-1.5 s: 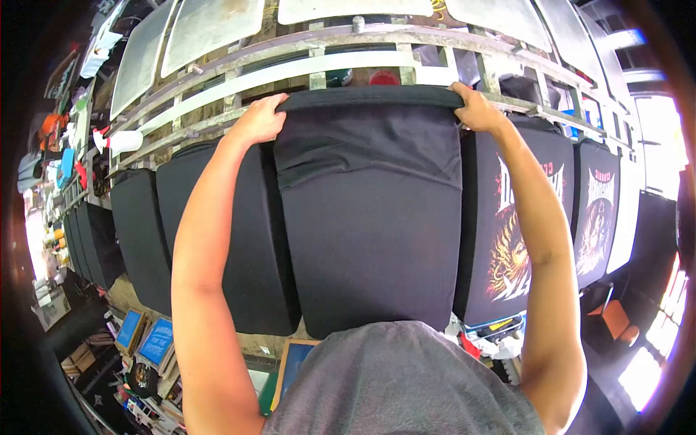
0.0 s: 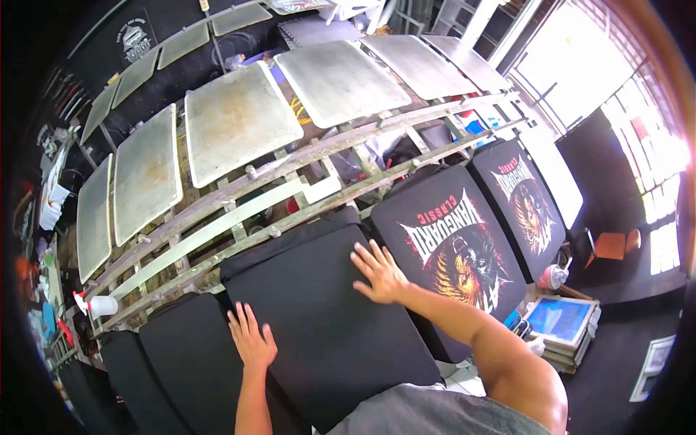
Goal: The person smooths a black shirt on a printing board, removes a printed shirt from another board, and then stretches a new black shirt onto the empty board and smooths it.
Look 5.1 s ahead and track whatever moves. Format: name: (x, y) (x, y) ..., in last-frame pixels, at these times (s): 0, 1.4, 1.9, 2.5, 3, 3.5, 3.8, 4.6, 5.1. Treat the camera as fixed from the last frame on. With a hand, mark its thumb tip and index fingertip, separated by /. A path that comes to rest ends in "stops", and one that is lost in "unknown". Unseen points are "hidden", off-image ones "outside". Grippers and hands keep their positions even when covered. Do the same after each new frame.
left hand: (264, 324)/(246, 304) (231, 260)/(235, 267) (320, 344)/(308, 316) (309, 337)/(300, 308) (313, 298)/(309, 268) (346, 372)/(346, 346) (257, 300)/(243, 276) (353, 382)/(350, 357) (343, 400)/(327, 384)
right hand: (356, 282)/(355, 251) (336, 215)/(348, 219) (332, 333)/(325, 302) (335, 318)/(326, 288) (320, 274)/(315, 245) (350, 304)/(351, 272) (354, 299)/(357, 266) (402, 356)/(409, 330) (417, 369)/(422, 349)

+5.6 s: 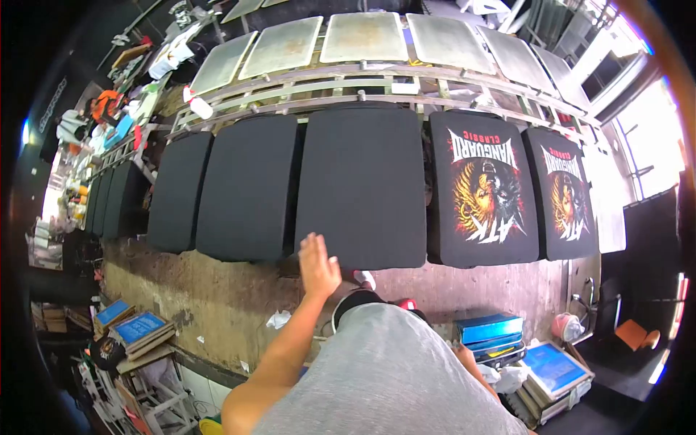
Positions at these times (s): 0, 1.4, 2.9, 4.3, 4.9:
black shirt with wolf and lion print: (484, 188) (484, 188) (470, 195) (479, 193) (471, 198)
left hand: (333, 256)/(318, 234) (434, 216)/(435, 214) (439, 179)/(433, 181) (478, 125)/(485, 113) (446, 129)/(437, 125)
right hand: (452, 343)/(456, 340) (493, 279)/(490, 277) (485, 112)/(481, 111) (502, 129)/(501, 125) (521, 146)/(521, 144)

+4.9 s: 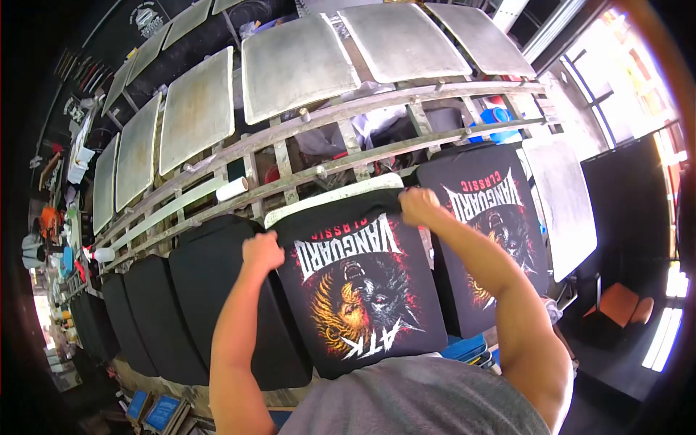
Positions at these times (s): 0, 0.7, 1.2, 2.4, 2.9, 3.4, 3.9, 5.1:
black shirt with wolf and lion print: (357, 285) (368, 310) (365, 301) (376, 365) (380, 356) (379, 346) (383, 364) outside
left hand: (280, 247)/(271, 240) (283, 274)/(279, 257) (289, 264)/(281, 249) (317, 378)/(303, 352) (324, 372)/(312, 353) (316, 364)/(305, 343) (326, 385)/(323, 373) outside
right hand: (406, 211)/(407, 204) (424, 230)/(426, 221) (410, 219)/(402, 212) (446, 340)/(439, 317) (443, 309)/(437, 297) (442, 298)/(436, 292) (447, 353)/(440, 346) (492, 418)/(490, 409)

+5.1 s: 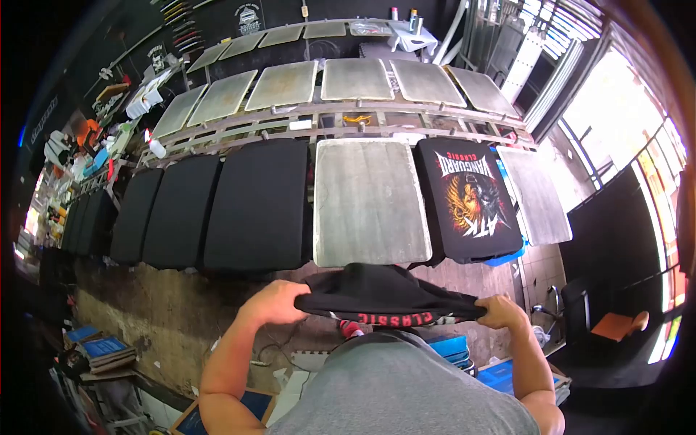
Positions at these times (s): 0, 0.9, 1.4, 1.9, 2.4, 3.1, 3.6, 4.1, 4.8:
black shirt with wolf and lion print: (386, 299) (327, 241) (328, 232) (337, 217) (340, 210) (340, 211) (338, 220) (338, 226) (339, 226)
left hand: (307, 311)/(307, 295) (369, 313)/(370, 302) (357, 233)/(356, 224) (370, 185)/(366, 189) (378, 198)/(379, 194) (383, 210)/(385, 207) (373, 227)/(374, 224) (374, 239)/(375, 228) (372, 232)/(365, 222)
right hand: (483, 316)/(479, 305) (328, 291)/(314, 283) (389, 240)/(394, 234) (395, 205)/(393, 212) (394, 205)/(389, 208) (393, 204)/(390, 206) (396, 206)/(393, 206) stops

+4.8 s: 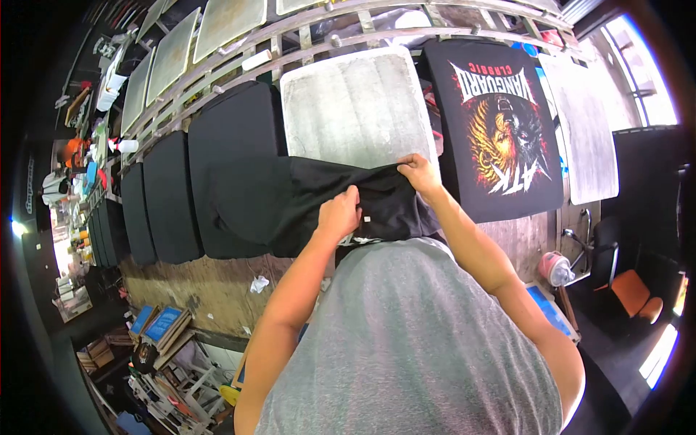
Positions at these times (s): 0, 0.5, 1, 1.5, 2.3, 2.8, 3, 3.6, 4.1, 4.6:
black shirt with wolf and lion print: (321, 204) (321, 210) (316, 220) (322, 270) (293, 410) (273, 434) (256, 421) (233, 385) (215, 378) (172, 396)
small white sticker: (368, 219) (368, 219) (368, 219) hidden hidden (284, 433) outside outside hidden hidden
left hand: (364, 207)/(352, 196) (318, 174)/(319, 170) (314, 187)/(316, 176) (278, 293)/(273, 283) (178, 402)/(174, 394) (123, 385)/(123, 375) (90, 362)/(91, 353) unknown
right hand: (399, 165)/(398, 160) (421, 211)/(422, 201) (429, 223)/(437, 212) (388, 242)/(387, 227) (437, 380)/(441, 362) (540, 402)/(533, 410) unknown

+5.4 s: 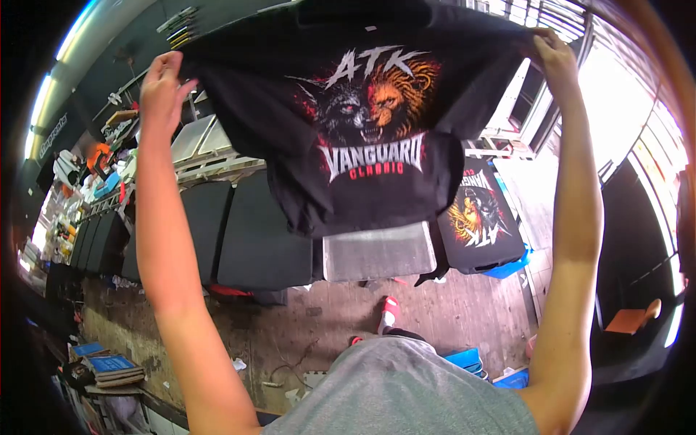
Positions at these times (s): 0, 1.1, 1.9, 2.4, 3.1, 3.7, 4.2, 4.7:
black shirt with wolf and lion print: (364, 114) (374, 265) (374, 243) (375, 256) (386, 302) (378, 245) (373, 199) (371, 201)
small white sticker: (371, 28) (387, 309) hidden hidden hidden hidden hidden hidden
left hand: (178, 52)/(182, 51) (297, 276)/(292, 279) (348, 234)/(349, 218) (333, 310)/(334, 300) (332, 305)/(328, 302) (320, 233)/(320, 231) (326, 162)/(318, 166) (330, 177)/(319, 181)
right hand: (532, 32)/(525, 25) (461, 266)/(462, 266) (409, 219)/(407, 214) (436, 273)/(437, 265) (454, 313)/(453, 304) (431, 232)/(428, 227) (411, 158)/(410, 159) (409, 175)/(407, 173)

